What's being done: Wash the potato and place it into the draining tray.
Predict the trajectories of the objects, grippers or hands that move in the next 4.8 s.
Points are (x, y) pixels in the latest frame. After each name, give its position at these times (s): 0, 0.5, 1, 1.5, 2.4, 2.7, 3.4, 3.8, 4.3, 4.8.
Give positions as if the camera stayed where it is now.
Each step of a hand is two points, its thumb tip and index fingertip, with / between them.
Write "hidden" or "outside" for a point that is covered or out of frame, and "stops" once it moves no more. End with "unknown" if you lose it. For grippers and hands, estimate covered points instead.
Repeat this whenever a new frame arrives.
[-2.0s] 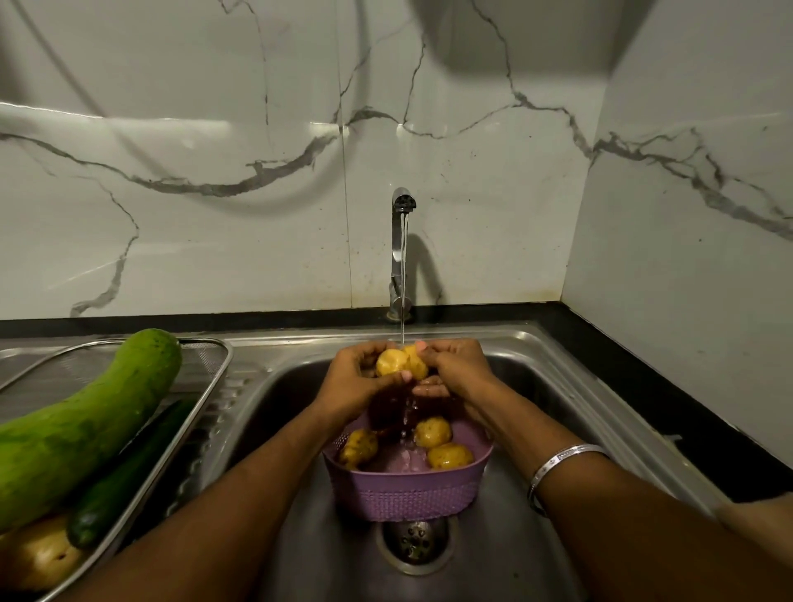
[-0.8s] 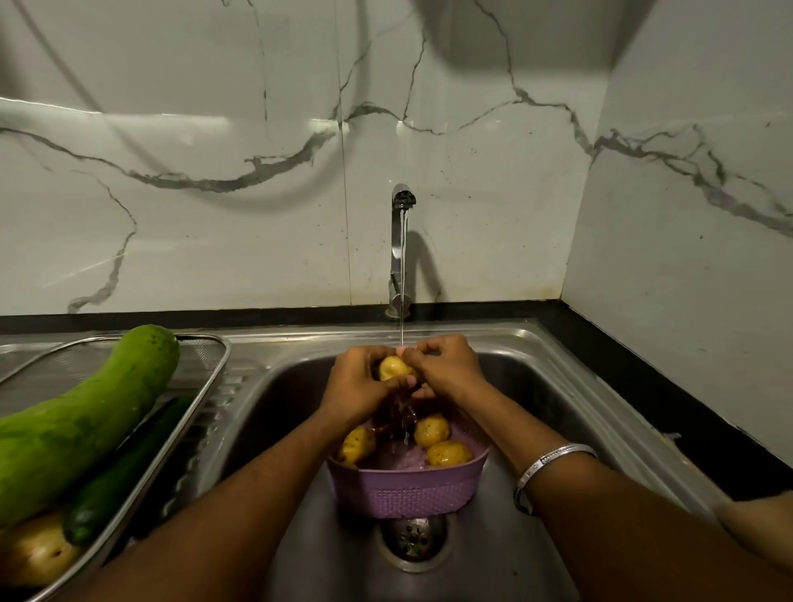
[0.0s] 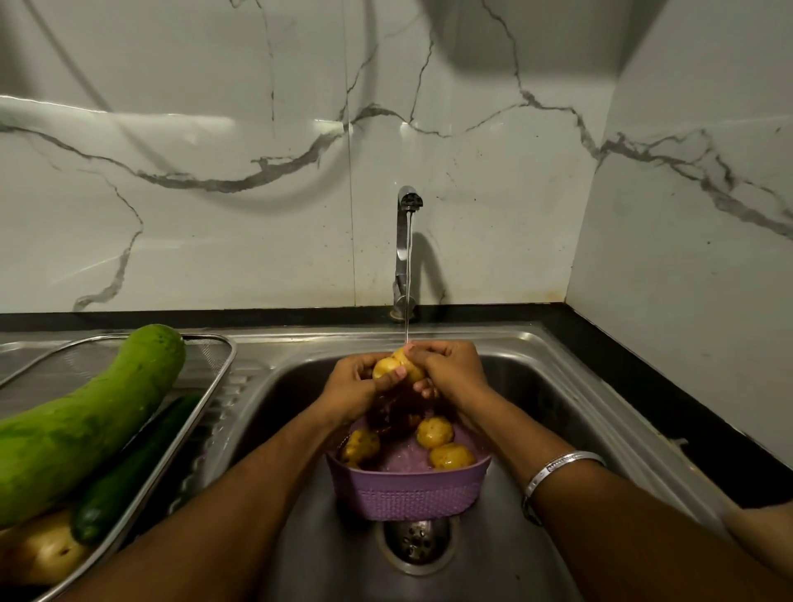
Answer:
round yellow potato: (396, 367) (414, 372) (408, 375) (401, 366) (397, 356) (405, 363) (426, 379) (440, 390) (349, 359) outside
left hand: (403, 373)/(403, 360) (414, 386)/(423, 350) (406, 349)/(426, 363) (404, 344)/(390, 367) (386, 349)/(406, 365) (411, 351)/(421, 382) (436, 339)/(448, 341) (448, 394)/(446, 364) (355, 395)/(352, 336) outside
right hand: (410, 349)/(406, 347) (435, 348)/(417, 393) (412, 334)/(404, 350) (415, 345)/(395, 387) (396, 346)/(393, 338) (433, 339)/(425, 358) (444, 324)/(428, 345) (443, 353)/(451, 385) (449, 382)/(458, 419) (432, 428)/(450, 455)

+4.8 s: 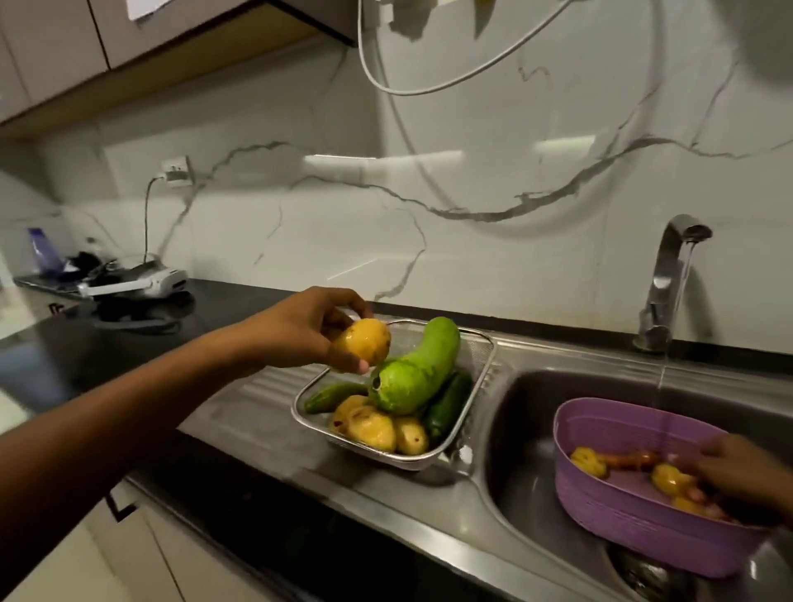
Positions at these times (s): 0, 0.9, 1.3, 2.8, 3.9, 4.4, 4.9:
round yellow potato: (363, 343) (329, 396) hidden hidden (337, 393) hidden hidden
small tapered yellow potato: hidden hidden hidden (662, 439) (658, 410) stops
left hand: (365, 375)/(373, 325) (348, 379)/(354, 350) (485, 333)/(484, 313) (662, 471)/(655, 438) (667, 422)/(668, 398) (669, 415)/(674, 397) (664, 415)/(667, 391)
right hand: (681, 470)/(707, 504) (680, 475)/(698, 503) (668, 468)/(690, 494) (669, 450)/(664, 445) (668, 394)/(660, 394) (665, 378)/(667, 393) (655, 383)/(663, 391)

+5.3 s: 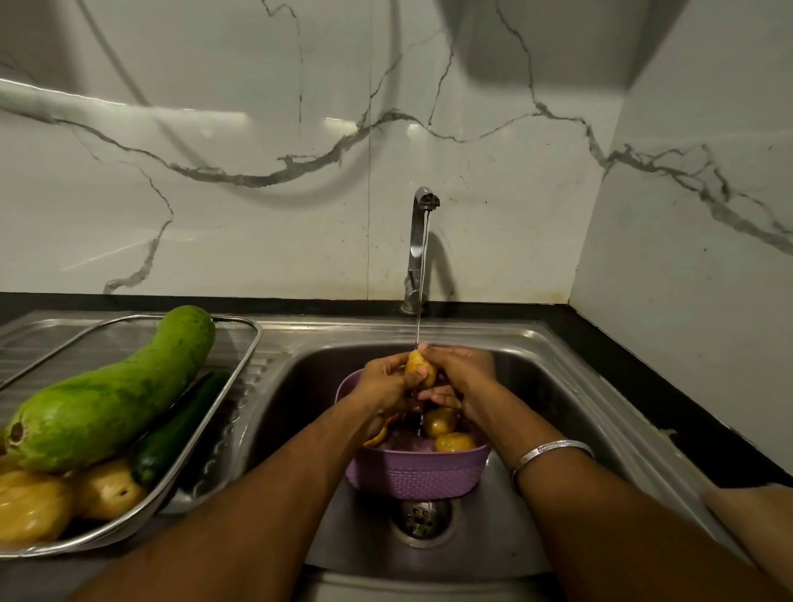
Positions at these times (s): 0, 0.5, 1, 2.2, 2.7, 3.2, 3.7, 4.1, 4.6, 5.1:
left hand: (422, 373)/(426, 356) (422, 372)/(427, 354) (423, 372)/(429, 353) (417, 371)/(418, 349) (416, 345)/(424, 339) (421, 355)/(433, 349) (432, 342)/(431, 345) (420, 365)/(433, 353) (417, 335)/(425, 346) (416, 336)/(419, 348)

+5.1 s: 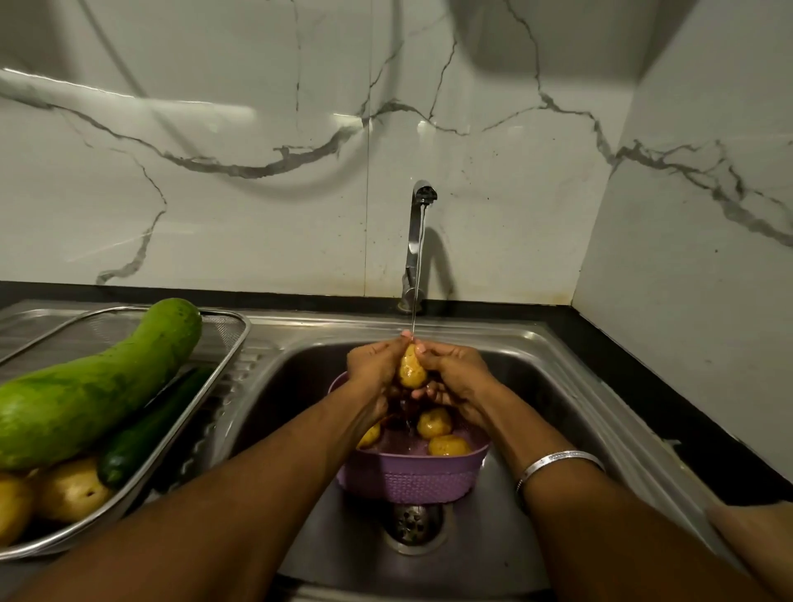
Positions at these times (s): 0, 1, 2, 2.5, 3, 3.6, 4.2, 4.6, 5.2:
small tapered yellow potato: (413, 366) (421, 360) (420, 368) (413, 368) (417, 374) (417, 360) (419, 347) (416, 366) (415, 366)
left hand: (411, 335)/(414, 347) (413, 344)/(425, 339) (411, 350)/(422, 345) (412, 337)/(414, 346) (411, 345)/(417, 351) (403, 335)/(412, 343) (408, 351)/(414, 338) (424, 381)/(427, 363) (421, 384)/(420, 359)
right hand: (415, 350)/(407, 344) (425, 348)/(416, 339) (421, 354)/(415, 344) (416, 356)/(411, 344) (416, 362)/(415, 355) (419, 339)/(414, 342) (425, 342)/(421, 337) (420, 350)/(417, 341) (421, 348)/(414, 346)

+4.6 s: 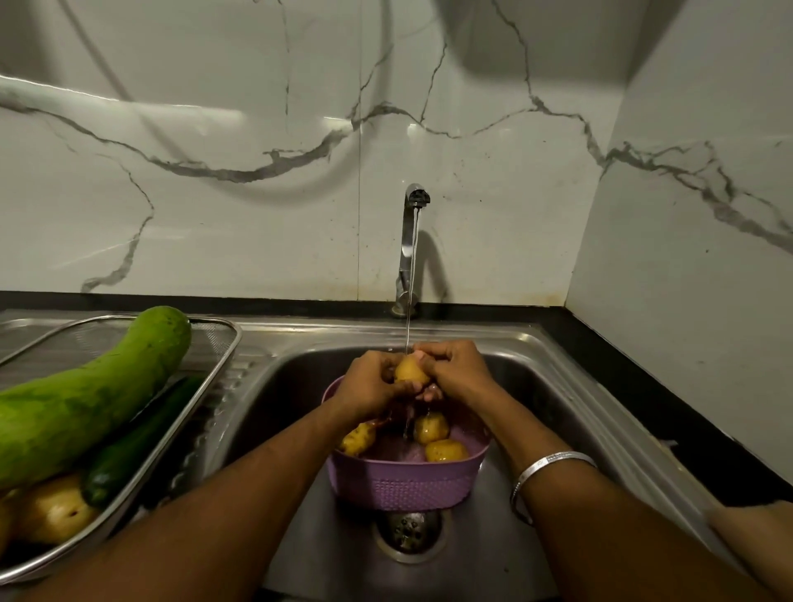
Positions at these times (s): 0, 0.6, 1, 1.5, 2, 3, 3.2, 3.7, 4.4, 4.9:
left hand: (419, 386)/(422, 368) (416, 389)/(415, 363) (414, 385)/(416, 361) (411, 388)/(414, 361) (414, 386)/(417, 369) (413, 392)/(414, 363) (411, 390)/(415, 367) (412, 389)/(414, 364) (417, 393)/(416, 365) (413, 393)/(404, 354)
right hand: (415, 355)/(411, 346) (416, 352)/(409, 350) (411, 350)/(407, 347) (411, 355)/(405, 344) (395, 361)/(408, 346) (408, 359)/(408, 347) (400, 359)/(407, 345) (399, 362)/(404, 346) (419, 350)/(411, 352) (412, 348)/(404, 346)

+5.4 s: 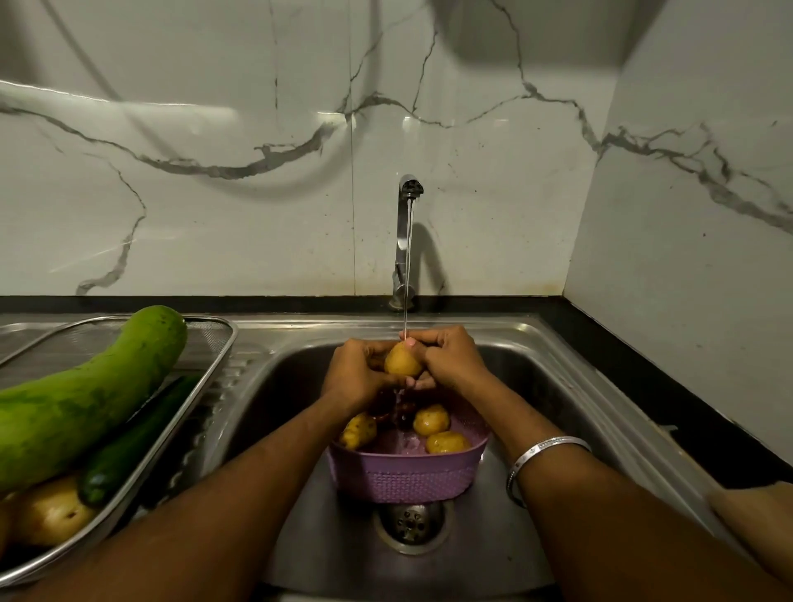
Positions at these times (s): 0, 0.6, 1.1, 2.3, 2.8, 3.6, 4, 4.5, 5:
small tapered yellow potato: (403, 361) (404, 361) (414, 353) (415, 349) (405, 353) (402, 361) (402, 356) (403, 351) (407, 356)
left hand: (412, 383)/(405, 344) (412, 385)/(407, 347) (402, 329)/(410, 314) (411, 343)/(420, 326) (390, 333)/(405, 332) (404, 365)/(412, 335) (417, 374)/(409, 325) (394, 335)/(398, 353) (396, 325)/(397, 345)
right hand: (407, 343)/(401, 335) (411, 342)/(402, 337) (415, 330)/(402, 338) (421, 331)/(408, 334) (409, 342)/(399, 337) (406, 338)/(402, 349) (416, 331)/(410, 365) (409, 329)/(395, 360) (422, 337)/(402, 374)

